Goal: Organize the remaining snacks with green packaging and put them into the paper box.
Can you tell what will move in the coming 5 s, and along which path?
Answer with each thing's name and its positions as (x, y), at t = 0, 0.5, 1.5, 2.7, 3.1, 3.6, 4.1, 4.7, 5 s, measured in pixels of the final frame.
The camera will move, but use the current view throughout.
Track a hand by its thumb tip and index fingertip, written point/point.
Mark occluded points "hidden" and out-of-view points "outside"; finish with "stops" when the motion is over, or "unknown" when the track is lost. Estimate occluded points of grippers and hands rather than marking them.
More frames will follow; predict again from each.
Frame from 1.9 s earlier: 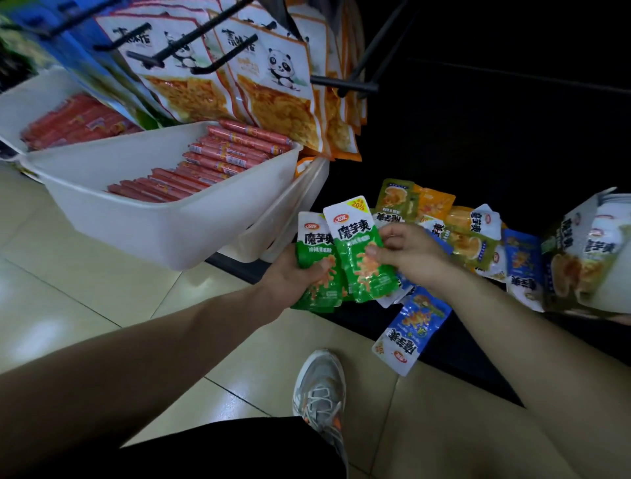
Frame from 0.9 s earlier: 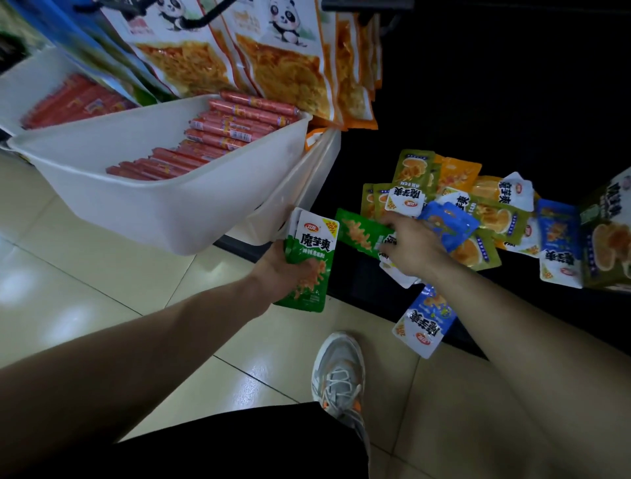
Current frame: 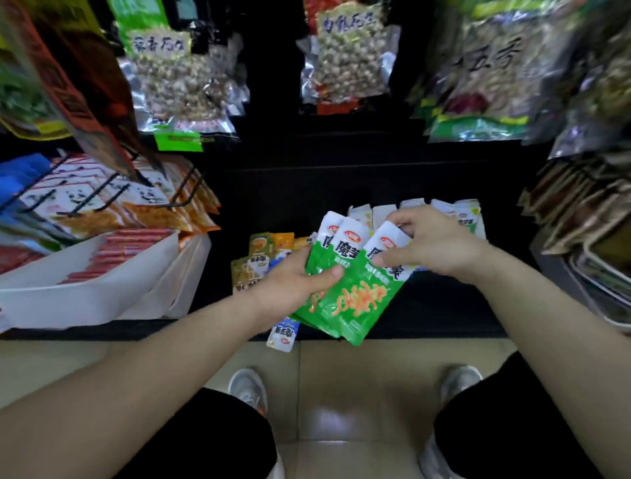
stack of green snack packets: (330, 272) (356, 236) (369, 224) (376, 228) (379, 231) (384, 237) (423, 234) (468, 222) (481, 215)
green snack packet: (367, 283) (380, 227) (406, 213) (409, 221) (401, 224) (392, 232) (432, 232) (478, 221) (489, 215)
left hand: (350, 268)/(341, 256) (376, 222)/(344, 205) (375, 229)/(358, 209) (355, 212)/(348, 202) (358, 214)/(341, 204) (400, 244)/(383, 224) (445, 241)/(426, 225) (482, 225)/(473, 228) (490, 226)/(476, 211)
right hand: (374, 266)/(380, 252) (374, 246)/(376, 233) (392, 227)/(394, 211) (395, 234)/(397, 214) (388, 238)/(388, 220) (393, 241)/(385, 243) (451, 233)/(448, 234) (512, 280)/(510, 274) (491, 273)/(494, 253)

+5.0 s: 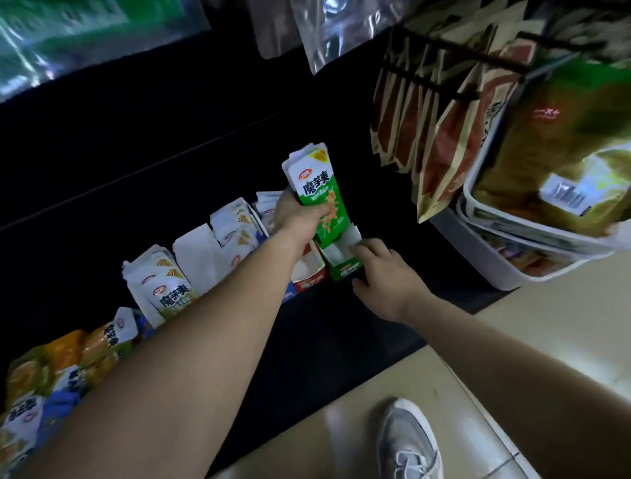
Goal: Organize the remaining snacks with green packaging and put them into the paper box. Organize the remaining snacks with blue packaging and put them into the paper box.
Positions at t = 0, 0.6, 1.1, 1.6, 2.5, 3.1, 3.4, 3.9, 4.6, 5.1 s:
stack of green snack packets: (317, 194) (335, 223) (328, 230) stops
green snack packet: (319, 195) (334, 223) (324, 232) hidden hidden hidden hidden hidden hidden hidden
blue snack packet: hidden hidden hidden hidden (28, 463) (23, 466) outside outside (127, 467) hidden
blue snack packet: hidden hidden hidden hidden hidden hidden outside outside (61, 443) (50, 449)
left hand: (328, 209)/(307, 192) (331, 225)/(312, 193) (282, 253)/(279, 223) outside outside outside outside outside (57, 478)/outside outside
right hand: (355, 280)/(352, 244) (346, 290)/(344, 253) (328, 288)/(326, 255) (4, 462)/(45, 389) outside outside/(153, 466) (145, 468)/(149, 460) outside/(65, 466) (155, 445)/(160, 438) (115, 460)/(121, 440)

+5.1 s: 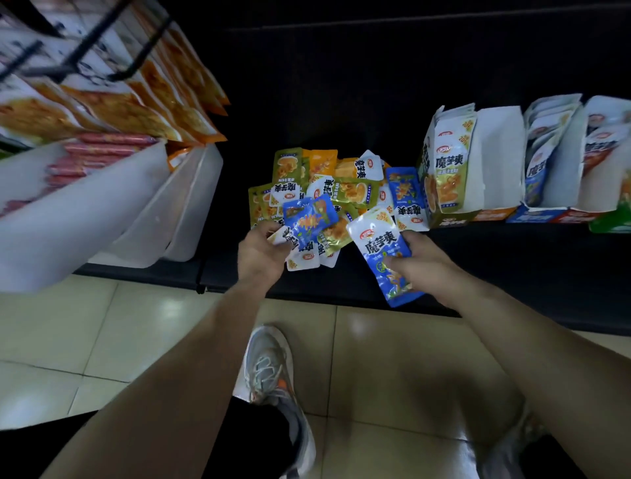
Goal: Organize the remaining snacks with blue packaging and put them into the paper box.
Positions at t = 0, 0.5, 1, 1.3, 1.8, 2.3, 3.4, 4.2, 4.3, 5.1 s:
blue snack packet: (385, 257) (383, 253) (400, 264) (413, 270) (458, 270) (612, 450) (525, 288) hidden hidden hidden
blue snack packet: (306, 223) (346, 257) (379, 263) (390, 263) hidden hidden hidden hidden hidden hidden
blue snack packet: (299, 235) (299, 235) (304, 228) (313, 236) (394, 389) hidden (552, 260) hidden hidden hidden
blue snack packet: (407, 198) (407, 198) (407, 198) (407, 198) hidden hidden (405, 198) (589, 404) (602, 391) (576, 210)
left hand: (287, 241)/(282, 231) (340, 241)/(332, 228) (310, 249)/(281, 242) (307, 262)/(284, 247) (323, 222)/(323, 219) (438, 242)/(467, 243) (404, 222)/(384, 207) outside/(598, 204) (607, 241)/(580, 199) (581, 142)/(586, 176)
right hand: (384, 257)/(383, 246) (382, 261)/(383, 240) (395, 268)/(395, 257) (409, 273)/(410, 260) (437, 266)/(426, 242) (537, 383)/(513, 324) (513, 293)/(518, 275) outside outside (592, 206)/(568, 175)

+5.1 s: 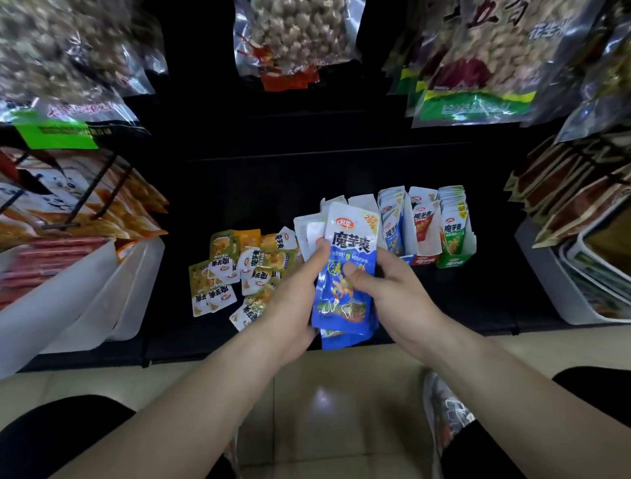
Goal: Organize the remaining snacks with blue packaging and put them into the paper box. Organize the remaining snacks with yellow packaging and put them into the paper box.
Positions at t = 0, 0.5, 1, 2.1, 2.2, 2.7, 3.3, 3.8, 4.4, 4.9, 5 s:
blue snack packet: (346, 268) (371, 259) (390, 250) (372, 271) (377, 268) (371, 257) (389, 218) (399, 237) (409, 230) stops
left hand: (329, 242)/(350, 251) (346, 271)/(339, 243) (335, 259)/(332, 241) (389, 293)/(378, 263) (394, 289)/(390, 258) (392, 256)/(378, 250) (399, 224)/(385, 216) (405, 243)/(388, 218) (269, 276)/(269, 255) (208, 318)/(209, 306) (203, 320)/(206, 310)
right hand: (346, 266)/(341, 252) (368, 256)/(361, 250) (383, 250)/(378, 241) (376, 265)/(365, 257) (381, 262)/(369, 251) (446, 275)/(452, 285) (439, 271)/(440, 273) (430, 277)/(432, 281) (336, 267)/(342, 264) (274, 311)/(251, 290) (277, 314)/(251, 288)

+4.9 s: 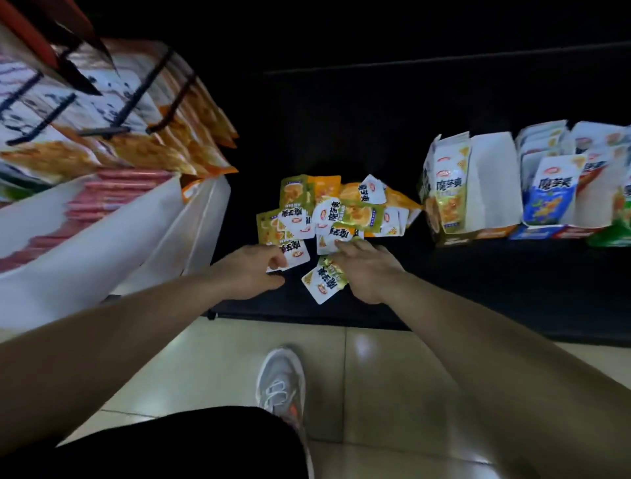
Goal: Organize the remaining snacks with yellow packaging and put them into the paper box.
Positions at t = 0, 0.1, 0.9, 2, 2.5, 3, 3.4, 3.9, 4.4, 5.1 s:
olive-yellow snack packet: (330, 275) (329, 276) (342, 251) (314, 265) (315, 268) (286, 277) (304, 284) (296, 277) (302, 272) hidden
olive-yellow snack packet: (351, 214) (351, 214) (351, 214) (362, 254) (338, 264) (289, 276) (306, 282) (299, 276) (306, 271) hidden
olive-yellow snack packet: hidden hidden (295, 235) (295, 235) (295, 235) (353, 273) (356, 279) (356, 286) (335, 277) (256, 271)
olive-yellow snack packet: hidden hidden hidden hidden hidden hidden (275, 239) (275, 239) (275, 239) (306, 266)
left hand: (283, 279)/(284, 265) (277, 281)/(280, 268) (355, 260)/(349, 252) (317, 266)/(316, 261) (330, 260)/(328, 259) (289, 277)/(285, 271) (306, 283)/(303, 276) (300, 282)/(297, 269) (303, 272)/(305, 261) (260, 266)/(254, 265)
right hand: (359, 280)/(332, 251) (360, 283)/(329, 248) (352, 260)/(355, 257) (358, 267)/(383, 249) (341, 272)/(352, 268) (352, 306)/(355, 286) (371, 307)/(383, 271) (369, 295)/(366, 274) (330, 263)/(339, 256) (321, 298)/(330, 278)

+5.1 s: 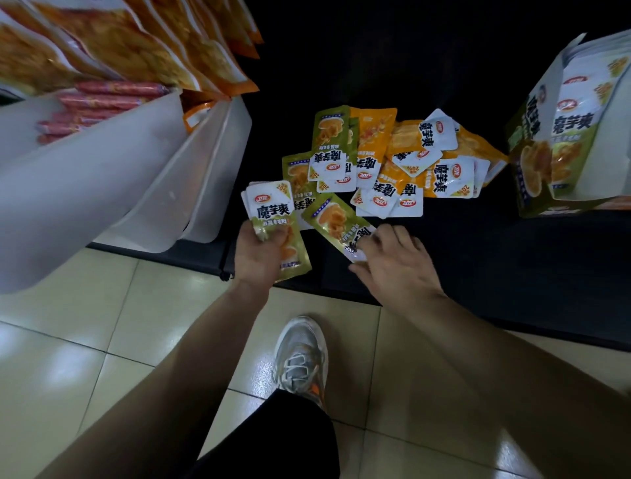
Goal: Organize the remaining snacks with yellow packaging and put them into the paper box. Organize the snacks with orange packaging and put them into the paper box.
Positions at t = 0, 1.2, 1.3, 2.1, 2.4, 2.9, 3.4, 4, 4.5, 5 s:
olive-yellow snack packet: (341, 227) (398, 223) (420, 202) (600, 111) (599, 115) (575, 149) stops
orange snack packet: (385, 192) hidden hidden hidden hidden hidden hidden (400, 207) (402, 221) (400, 219)
orange snack packet: (408, 196) hidden hidden hidden hidden hidden hidden (425, 228) (428, 235) (436, 206)
left hand: (282, 223)/(275, 222) (415, 215)/(415, 197) (438, 194)/(434, 177) (625, 107)/(618, 79) (626, 110)/(617, 88) (602, 109)/(594, 61) (411, 184)/(405, 177) (388, 231)/(394, 197) (397, 240)/(389, 208) (390, 215)/(361, 180)
right hand: (357, 270)/(371, 246) (428, 179)/(450, 182) (469, 171)/(477, 175) outside outside outside (526, 222)/(514, 206) (461, 273)/(429, 222) (430, 246)/(441, 201) (426, 222)/(419, 219)

